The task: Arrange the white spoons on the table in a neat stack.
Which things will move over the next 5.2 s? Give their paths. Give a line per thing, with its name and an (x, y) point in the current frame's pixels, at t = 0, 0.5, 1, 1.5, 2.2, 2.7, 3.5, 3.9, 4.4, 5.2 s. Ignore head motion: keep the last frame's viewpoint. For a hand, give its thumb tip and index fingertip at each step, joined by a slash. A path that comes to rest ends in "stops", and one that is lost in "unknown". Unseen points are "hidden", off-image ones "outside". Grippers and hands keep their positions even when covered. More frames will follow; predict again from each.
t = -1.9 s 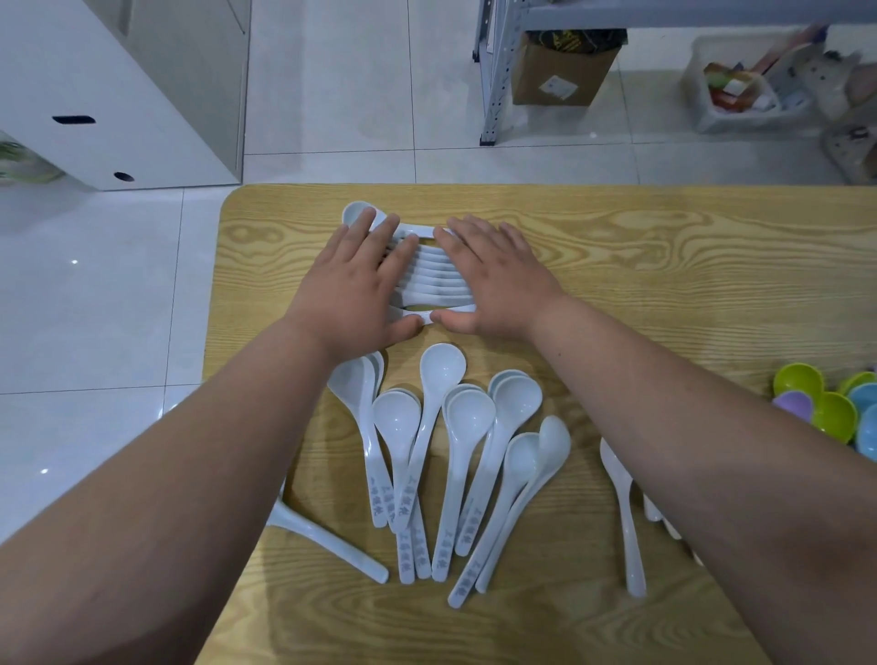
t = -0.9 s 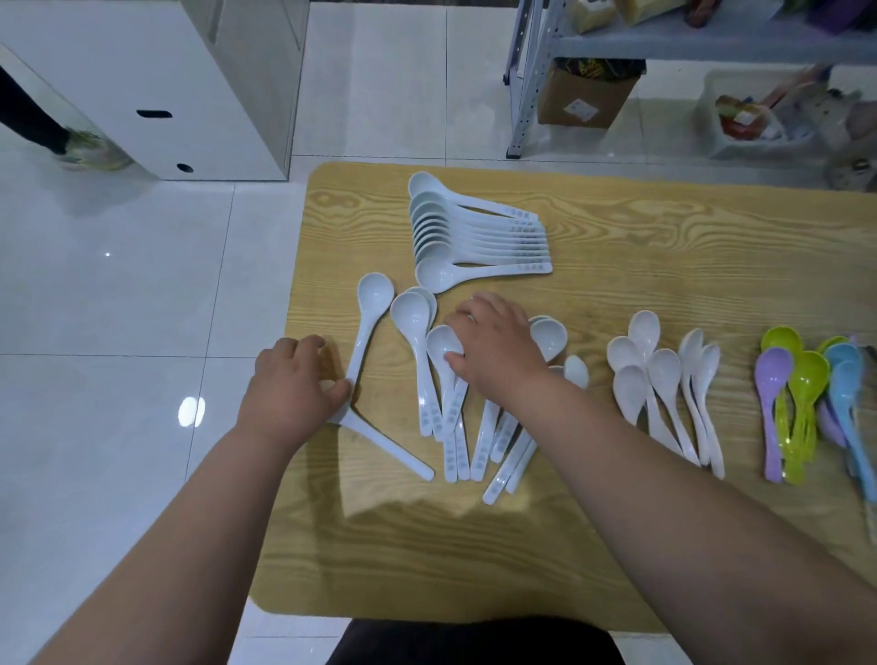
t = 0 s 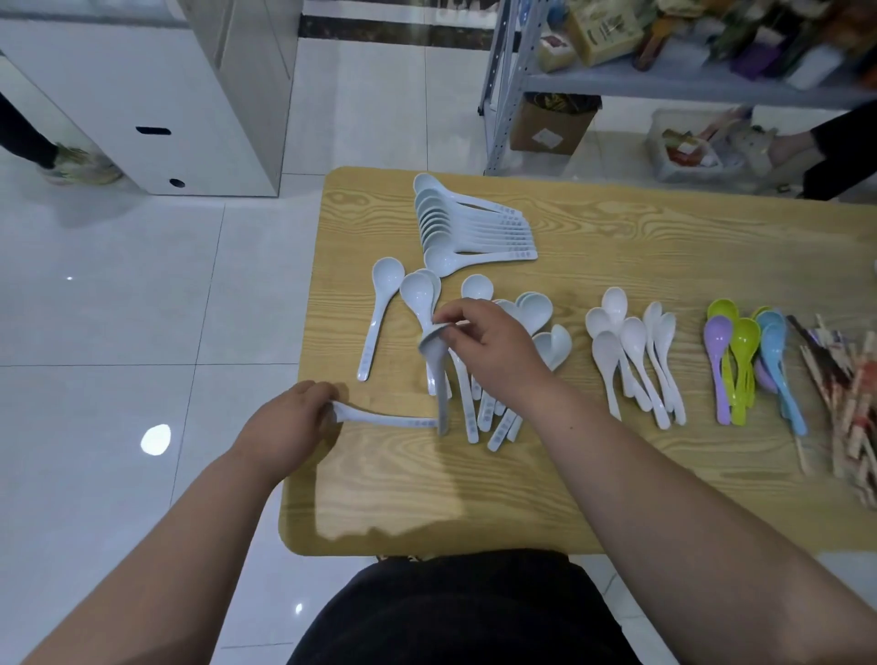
white soup spoon: (373, 417) (385, 458) (437, 482) (413, 465) (420, 481) (407, 498) (413, 504) (426, 464) (452, 387) (501, 179)
white soup spoon: (440, 376) (424, 471) (441, 474) (413, 459) (421, 470) (410, 483) (415, 487) (425, 453) (452, 380) (498, 183)
white soup spoon: (488, 402) (488, 402) (488, 402) (494, 360) (429, 427) (414, 481) (418, 484) (426, 453) (455, 376) (497, 185)
left hand: (325, 409)/(327, 411) (351, 401)/(382, 419) (409, 436)/(430, 421) (369, 433)/(377, 437) (351, 401)/(384, 430) (354, 405)/(391, 440) (391, 437)/(398, 443) (384, 440)/(405, 418) (408, 373)/(430, 366) (434, 248)/(436, 229)
right hand: (444, 326)/(433, 317) (375, 418)/(374, 415) (405, 428)/(397, 430) (480, 374)/(506, 370) (456, 444)/(448, 432) (437, 527)/(418, 489) (435, 506)/(435, 514) (446, 482)/(458, 475) (469, 396)/(489, 389) (514, 206)/(506, 195)

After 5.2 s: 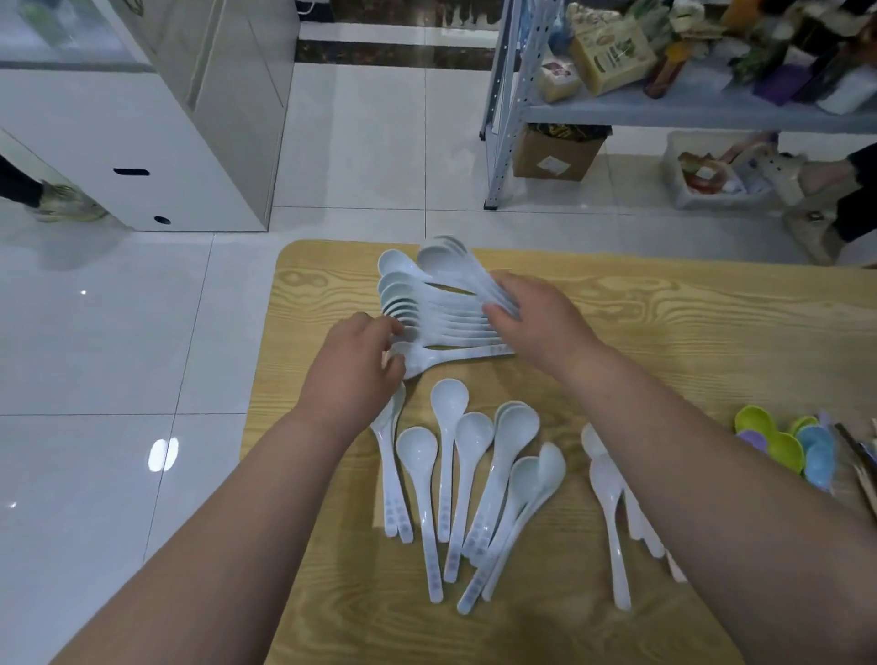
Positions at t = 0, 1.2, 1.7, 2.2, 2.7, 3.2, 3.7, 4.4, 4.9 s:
left hand: (393, 356)/(396, 332) (412, 353)/(390, 307) (421, 341)/(392, 274) (438, 357)/(407, 268) (440, 362)/(412, 278) (455, 334)/(421, 266) (449, 341)/(422, 273) stops
right hand: (490, 303)/(482, 286) (439, 355)/(450, 277) (441, 361)/(453, 282) (447, 364)/(455, 281) (462, 364)/(469, 288) (458, 354)/(467, 271) (455, 357)/(465, 277) (454, 354)/(464, 273) (454, 360)/(464, 281)

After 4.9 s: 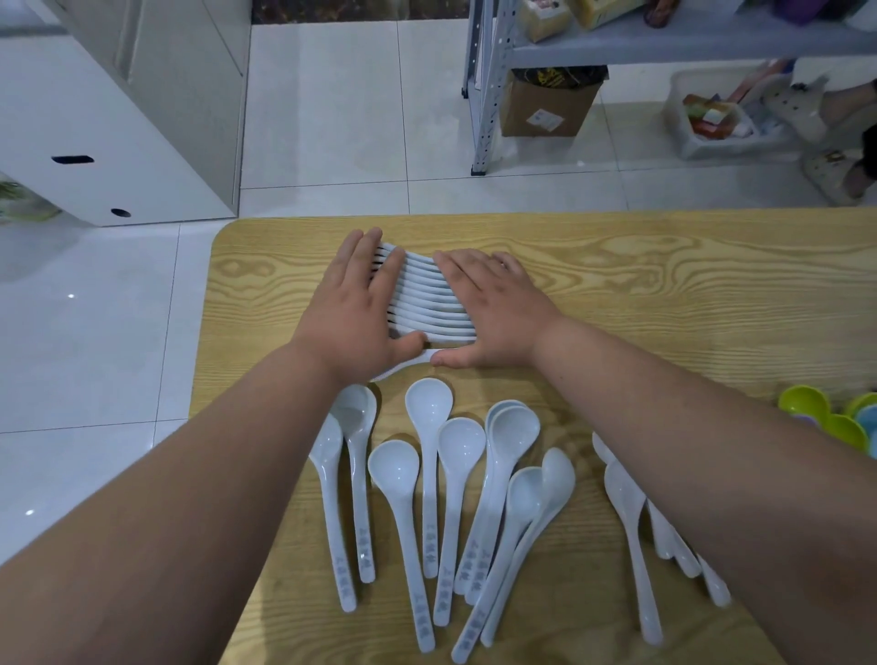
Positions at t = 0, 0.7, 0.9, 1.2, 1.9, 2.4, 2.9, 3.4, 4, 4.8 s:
white soup spoon: (407, 536) (407, 536) (407, 536) (407, 536) (407, 536) (407, 536) (407, 536) (407, 539) (415, 617) outside
pair of white soup spoons: (515, 547) (515, 547) (515, 547) (515, 547) (515, 547) (515, 547) (515, 547) (508, 536) (504, 530) outside
left hand: (424, 334)/(391, 247) (415, 341)/(394, 232) (416, 349)/(395, 245) (420, 330)/(387, 248) (414, 319)/(391, 250) (410, 317)/(389, 250) (357, 463)/(356, 433) (371, 482)/(369, 432) (364, 527)/(352, 540) outside
right hand: (432, 354)/(440, 255) (433, 350)/(441, 251) (435, 355)/(442, 258) (434, 340)/(445, 252) (443, 310)/(449, 246) (439, 303)/(448, 243) (510, 444)/(512, 404) (522, 529)/(568, 465) (496, 548)/(537, 526) outside

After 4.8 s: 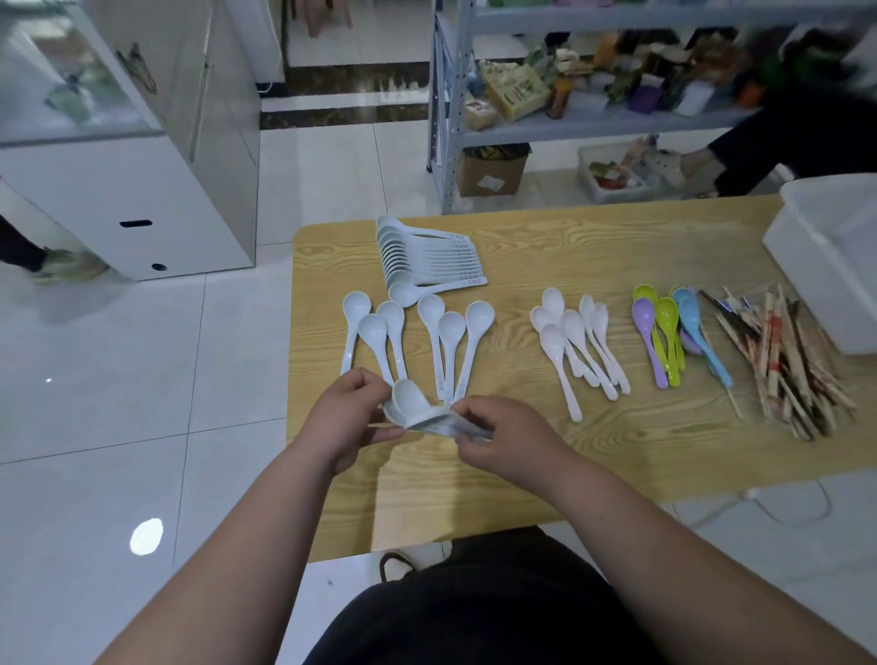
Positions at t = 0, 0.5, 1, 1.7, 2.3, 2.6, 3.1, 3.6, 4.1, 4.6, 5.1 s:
white soup spoon: (432, 425) (455, 443) (571, 415) (536, 379) (444, 379) (446, 382) (436, 304) (433, 202) (416, 208) (418, 213) (413, 225)
pair of white soup spoons: (444, 417) (467, 430) (575, 384) (527, 374) (444, 376) (447, 379) (437, 307) (431, 205) (413, 214) (415, 218) (411, 231)
left hand: (389, 390)/(385, 393) (410, 382)/(429, 380) (526, 321)/(543, 329) (501, 303)/(501, 307) (407, 371)/(419, 344) (406, 376)/(419, 366) (408, 295)/(417, 275) (393, 239)/(384, 227) (400, 306)/(401, 289) (395, 305)/(400, 285) (393, 292)/(400, 279)
right hand: (459, 441)/(449, 437) (467, 438)/(450, 433) (578, 361)/(577, 339) (550, 398)/(546, 400) (460, 386)/(466, 398) (462, 382)/(471, 393) (452, 313)/(439, 304) (445, 214)/(434, 204) (425, 216)/(420, 208) (425, 221)/(421, 211) (423, 236)/(410, 222)

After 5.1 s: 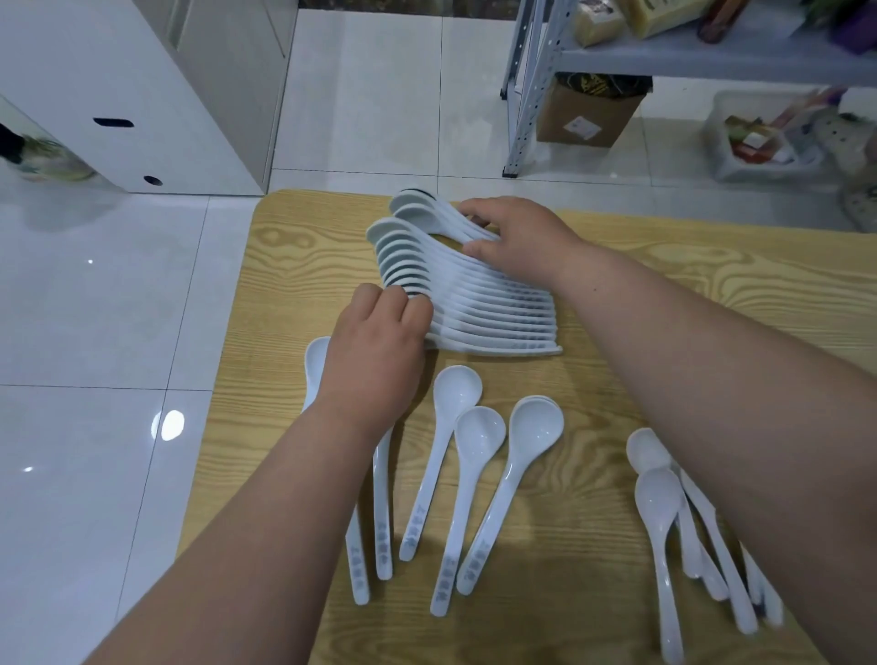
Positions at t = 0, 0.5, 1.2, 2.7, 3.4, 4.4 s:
white soup spoon: (454, 219) (441, 232) hidden hidden hidden hidden
pair of white soup spoons: (449, 226) (436, 241) hidden hidden hidden hidden
left hand: (397, 343)/(408, 332) (412, 345)/(396, 316) (441, 293)/(377, 217) (447, 315)/(415, 241) (448, 296)/(416, 225) (439, 284)/(419, 236)
right hand: (466, 245)/(451, 213) (448, 355)/(460, 231) (448, 359)/(453, 239) (457, 370)/(479, 260) (458, 357)/(477, 247) (469, 274)/(478, 220)

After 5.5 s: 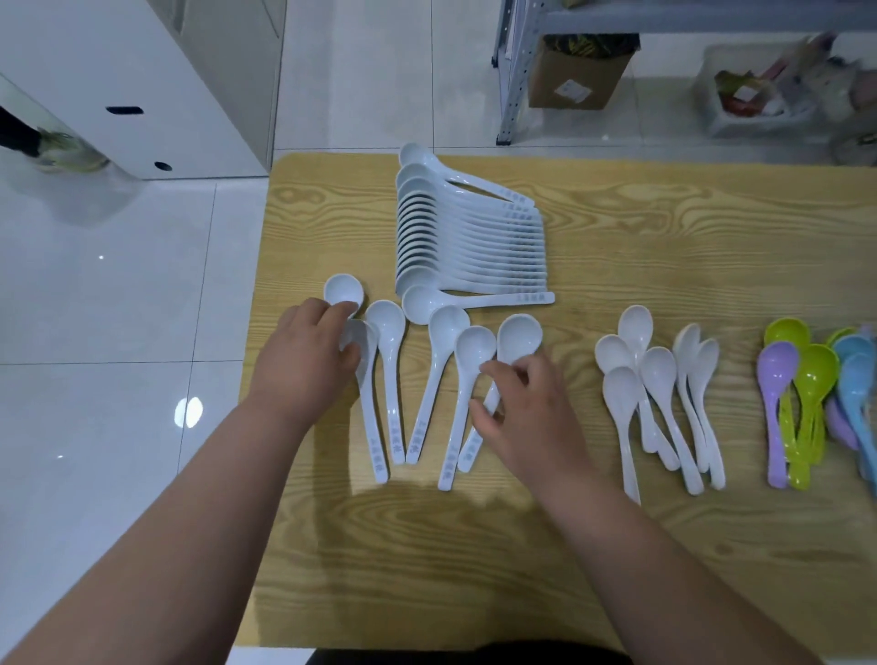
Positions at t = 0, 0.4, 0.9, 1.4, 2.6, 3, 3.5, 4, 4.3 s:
white soup spoon: (366, 398) (367, 429) (372, 484) (296, 575) (596, 602) (651, 562) (520, 413) (488, 246) (520, 146)
pair of white soup spoons: (495, 388) (514, 407) (453, 446) (322, 542) (575, 551) (617, 519) (513, 398) (483, 246) (516, 151)
left hand: (348, 346)/(345, 310) (347, 351)/(347, 351) (315, 445)/(309, 447) (260, 464)/(279, 455) (509, 478)/(522, 457) (537, 494)/(579, 445) (445, 388)/(471, 351) (400, 245)/(407, 239) (416, 311)/(395, 297)
right hand: (479, 403)/(485, 369) (498, 417)/(523, 375) (466, 480)/(459, 452) (364, 574)/(345, 546) (617, 615)/(619, 628) (642, 547)/(635, 559) (517, 428)/(523, 426) (490, 270)/(479, 245) (518, 167)/(518, 143)

